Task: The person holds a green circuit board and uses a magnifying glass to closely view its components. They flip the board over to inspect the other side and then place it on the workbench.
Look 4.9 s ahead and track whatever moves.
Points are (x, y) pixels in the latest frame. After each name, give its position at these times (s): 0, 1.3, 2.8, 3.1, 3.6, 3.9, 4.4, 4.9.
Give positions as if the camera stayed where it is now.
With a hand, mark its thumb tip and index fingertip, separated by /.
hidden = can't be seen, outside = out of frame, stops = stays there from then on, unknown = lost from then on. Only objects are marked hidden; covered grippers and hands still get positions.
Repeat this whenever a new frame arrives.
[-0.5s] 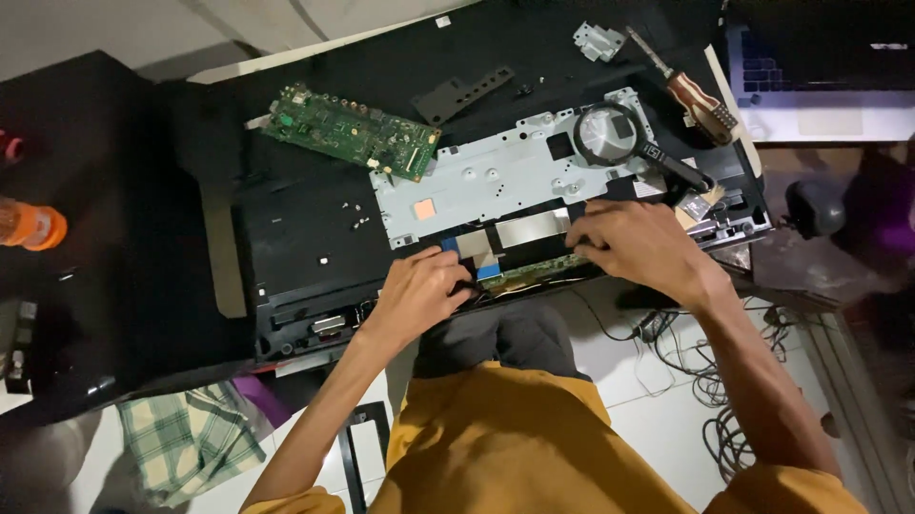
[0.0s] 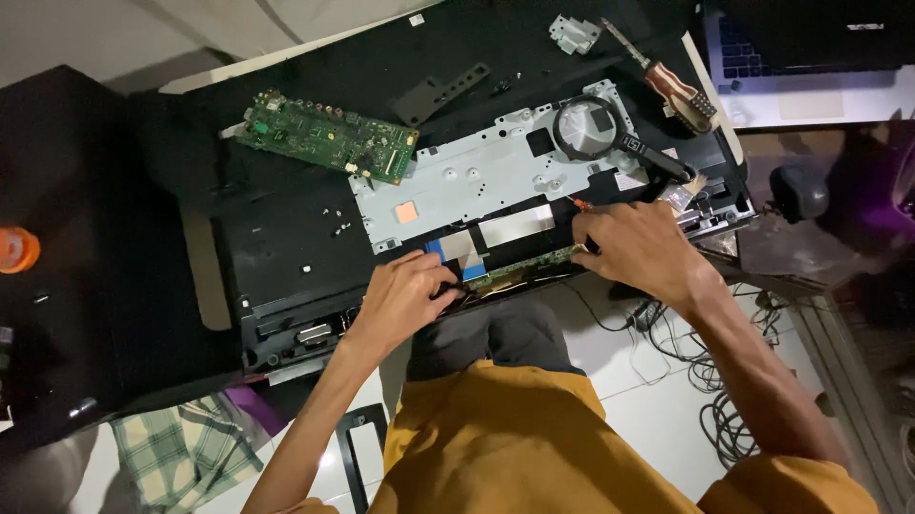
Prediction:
small red-handled screwdriver: (589, 210) (589, 210) hidden (601, 208) (598, 211) (597, 218) (556, 249) (507, 266)
left hand: (453, 292)/(449, 287) (442, 288)/(433, 297) (458, 284)/(455, 285) (459, 288)/(456, 285) (458, 285)/(459, 284) (458, 287)/(459, 284) (457, 289)/(444, 289) (455, 289)/(442, 285)
right hand: (581, 255)/(595, 251) (478, 282)/(488, 279) (566, 215)/(575, 205) (588, 215)/(594, 196) (594, 224)/(594, 207) (594, 224)/(597, 211) (546, 241)/(543, 237) (505, 263)/(509, 258)

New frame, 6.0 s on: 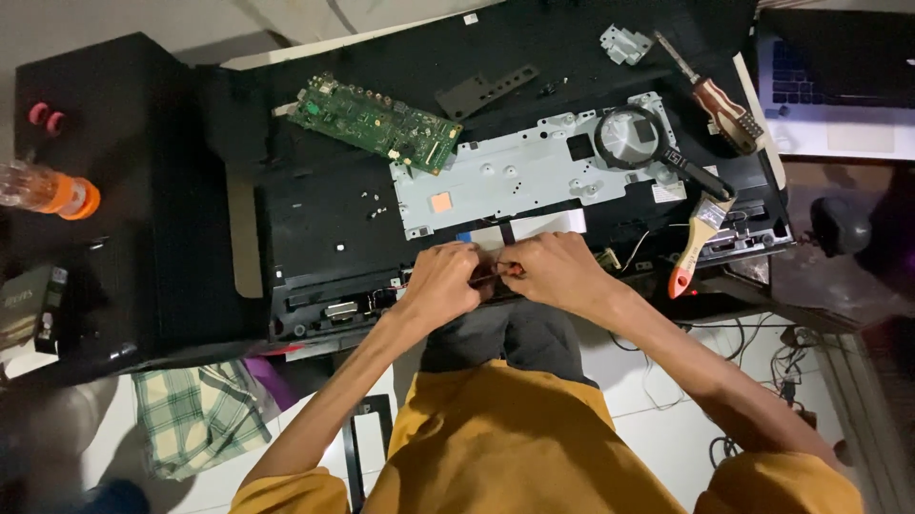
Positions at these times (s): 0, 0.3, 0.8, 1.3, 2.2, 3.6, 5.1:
small red-handled screwdriver: (512, 270) (513, 268) (512, 270) (543, 262) (543, 263) (547, 272) (553, 268)
left hand: (470, 281)/(464, 284) (468, 278)/(464, 285) (468, 281)/(464, 281) (469, 283)/(466, 277) (472, 287)/(470, 277) (444, 301)/(443, 290) (473, 287)/(480, 288)
right hand: (509, 279)/(512, 272) (511, 272)/(521, 273) (511, 283)/(510, 268) (537, 271)/(531, 259) (531, 280)/(533, 264) (529, 285)/(533, 276) (535, 279)/(539, 272)

